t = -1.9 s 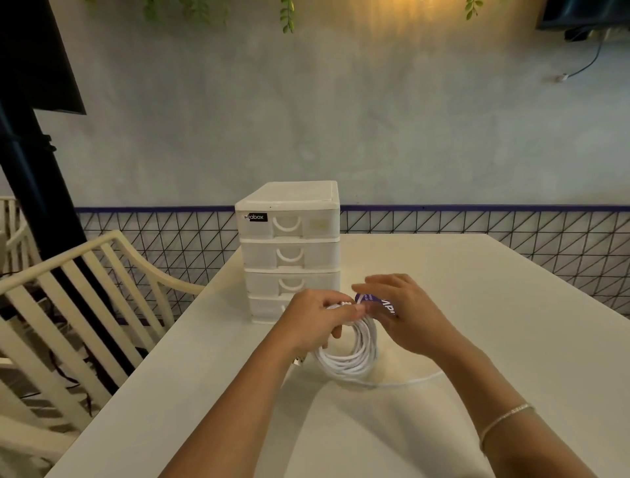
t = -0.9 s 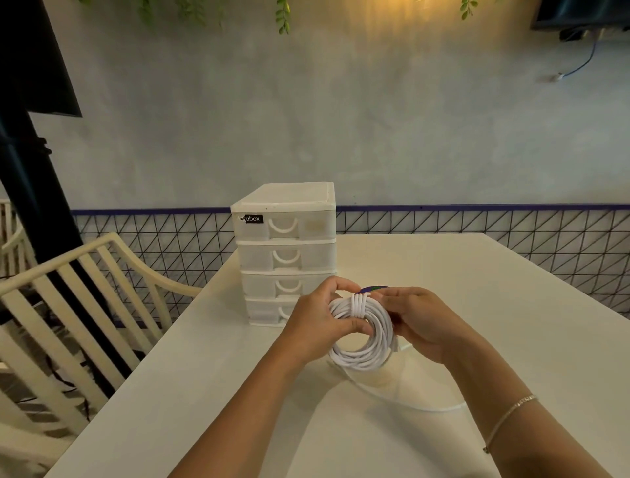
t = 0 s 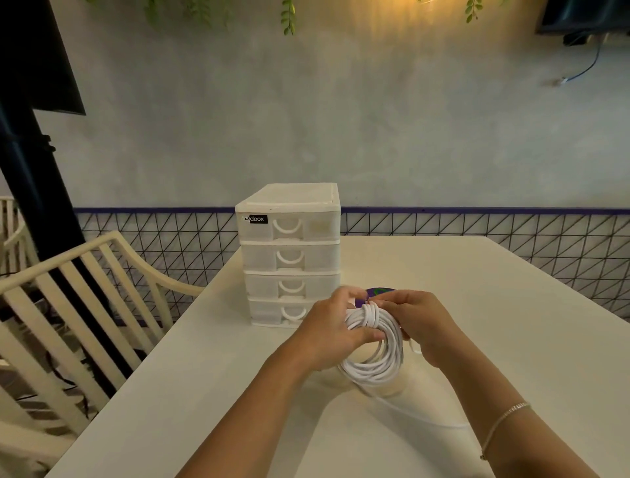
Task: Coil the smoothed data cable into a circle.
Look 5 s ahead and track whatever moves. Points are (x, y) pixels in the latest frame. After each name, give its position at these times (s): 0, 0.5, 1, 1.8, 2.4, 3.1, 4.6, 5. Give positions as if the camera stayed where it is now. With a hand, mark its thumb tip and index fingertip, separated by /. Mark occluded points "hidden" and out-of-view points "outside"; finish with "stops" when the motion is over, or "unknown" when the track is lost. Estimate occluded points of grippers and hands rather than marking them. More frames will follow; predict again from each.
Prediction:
coiled white data cable: (371, 344) (371, 341) (343, 317) (347, 310) (339, 320) (325, 343) (361, 345) (355, 328)
left hand: (386, 329)/(371, 290) (386, 323)/(378, 300) (351, 291)/(336, 276) (356, 286)/(350, 263) (353, 305)/(344, 277) (352, 327)/(345, 310) (380, 320)/(382, 306) (361, 291)/(360, 296)
right hand: (374, 304)/(368, 308) (379, 313)/(370, 318) (340, 317)/(337, 313) (343, 312)/(339, 313) (404, 250)/(395, 265) (416, 272)/(440, 278) (370, 312)/(376, 330) (370, 314)/(351, 325)

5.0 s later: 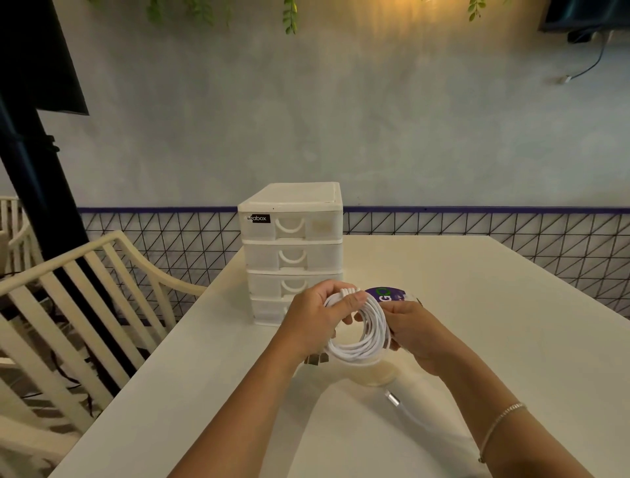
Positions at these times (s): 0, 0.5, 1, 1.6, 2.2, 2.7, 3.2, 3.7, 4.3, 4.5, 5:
coiled white data cable: (357, 327) (359, 334) (355, 329) (348, 319) (347, 320) (348, 324) (340, 349) (366, 354) (374, 339) (367, 329) (345, 307)
left hand: (363, 291)/(363, 295) (365, 296)/(369, 295) (349, 289)/(345, 292) (352, 278)/(347, 290) (344, 278)/(344, 282) (361, 306)/(352, 291) (353, 344)/(358, 318) (376, 349)/(378, 318) (383, 328)/(382, 298) (375, 317)/(368, 293) (346, 288)/(333, 272)
right hand: (373, 313)/(354, 325) (377, 324)/(360, 333) (358, 292)/(364, 288) (333, 319)/(332, 325) (348, 308)/(356, 313) (374, 275)/(379, 294) (383, 282)/(415, 281) (383, 282)/(412, 290) (378, 303)/(402, 326) (380, 306)/(391, 322) (345, 321)/(343, 319)

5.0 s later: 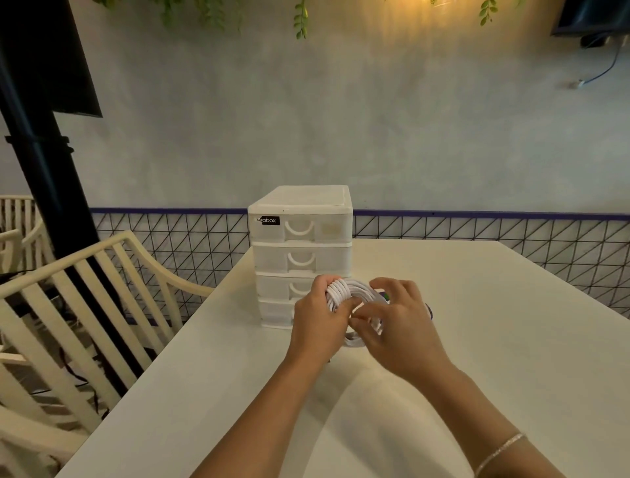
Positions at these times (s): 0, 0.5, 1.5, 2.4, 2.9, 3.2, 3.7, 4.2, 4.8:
coiled white data cable: (354, 310) (355, 314) (361, 330) (369, 355) (380, 354) (383, 341) (366, 330) (351, 312) (356, 318)
left hand: (356, 292)/(342, 275) (364, 297)/(348, 280) (362, 316)/(365, 286) (376, 345)/(378, 320) (393, 350)/(386, 323) (397, 333)/(382, 289) (372, 318)/(366, 296) (354, 301)/(340, 287) (373, 300)/(363, 287)
right hand: (354, 325)/(352, 324) (351, 319)/(348, 314) (382, 313)/(390, 322) (389, 287)/(402, 279) (382, 292)/(392, 299) (383, 299)/(392, 320) (391, 303)/(394, 300) (357, 311)/(350, 310) (346, 329)/(341, 339)

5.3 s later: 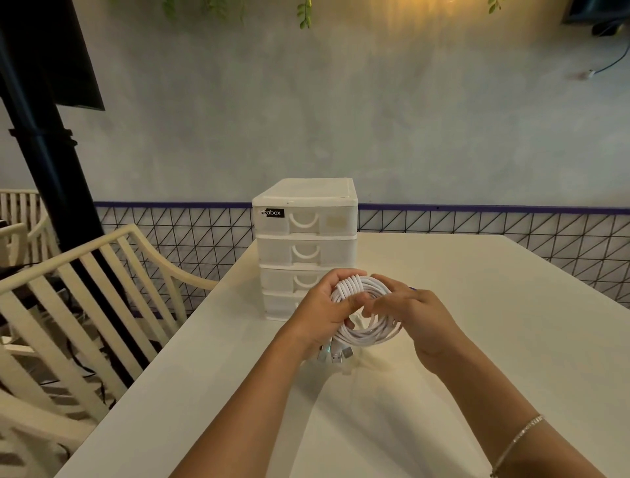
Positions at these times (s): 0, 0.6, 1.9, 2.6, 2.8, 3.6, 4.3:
coiled white data cable: (364, 311) (354, 328) (387, 322) (358, 307) (365, 304) (366, 339) (382, 326)
left hand: (371, 293)/(368, 273) (366, 319)/(360, 293) (394, 307)/(386, 284) (367, 293)/(353, 280) (375, 292)/(362, 274) (386, 329)/(382, 303) (391, 307)/(389, 287)
right hand: (362, 310)/(357, 299) (415, 252)/(400, 270) (402, 315)/(403, 327) (368, 306)/(365, 305) (370, 307)/(368, 310) (391, 276)/(391, 308) (387, 311)/(370, 315)

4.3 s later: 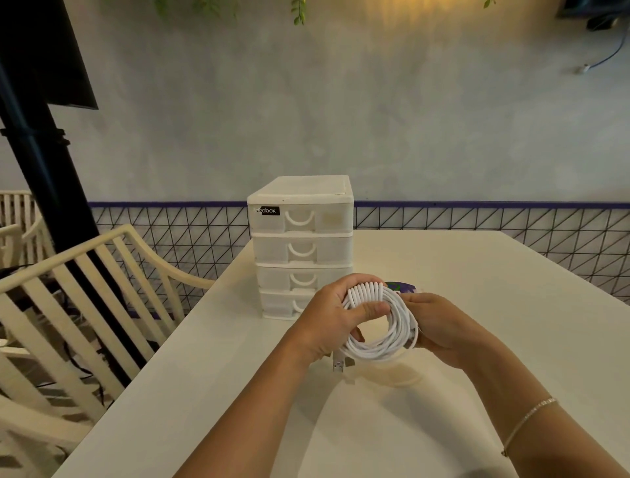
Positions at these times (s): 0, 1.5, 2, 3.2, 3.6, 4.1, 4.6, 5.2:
coiled white data cable: (379, 322) (362, 316) (353, 317) (362, 320) (355, 315) (351, 309) stops
left hand: (388, 304)/(386, 284) (372, 297)/(369, 278) (363, 292)/(353, 278) (376, 307)/(369, 283) (374, 300)/(364, 279) (365, 296)/(354, 272) stops
right hand: (384, 308)/(367, 312) (376, 304)/(381, 310) (365, 313)/(369, 307) (380, 293)/(377, 291) (375, 297)/(375, 301) (361, 300)/(358, 292) (363, 297)/(359, 292) (364, 295)/(361, 302)

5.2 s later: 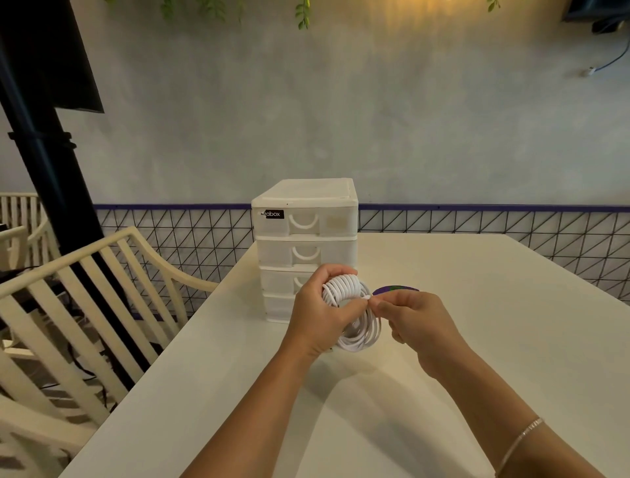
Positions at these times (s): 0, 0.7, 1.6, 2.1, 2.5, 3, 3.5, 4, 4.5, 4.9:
coiled white data cable: (352, 313) (352, 312) (361, 315) (362, 315) (361, 309) (364, 314) (367, 318) (355, 312) (352, 309) (354, 306)
left hand: (371, 297)/(356, 273) (373, 290)/(350, 272) (382, 296)/(365, 277) (384, 301)/(372, 279) (381, 293)/(364, 271) (381, 299)/(367, 275) (373, 297)/(368, 285) (320, 260)/(355, 277) (311, 257)/(342, 274) (305, 254)/(353, 270)
right hand: (369, 299)/(366, 306) (370, 297)/(369, 302) (374, 286)/(373, 303) (377, 297)/(381, 307) (376, 293)/(380, 296) (376, 294)/(378, 298) (373, 297)/(364, 298) (374, 290)/(352, 290) (361, 334)/(348, 291) (370, 323)/(359, 287)

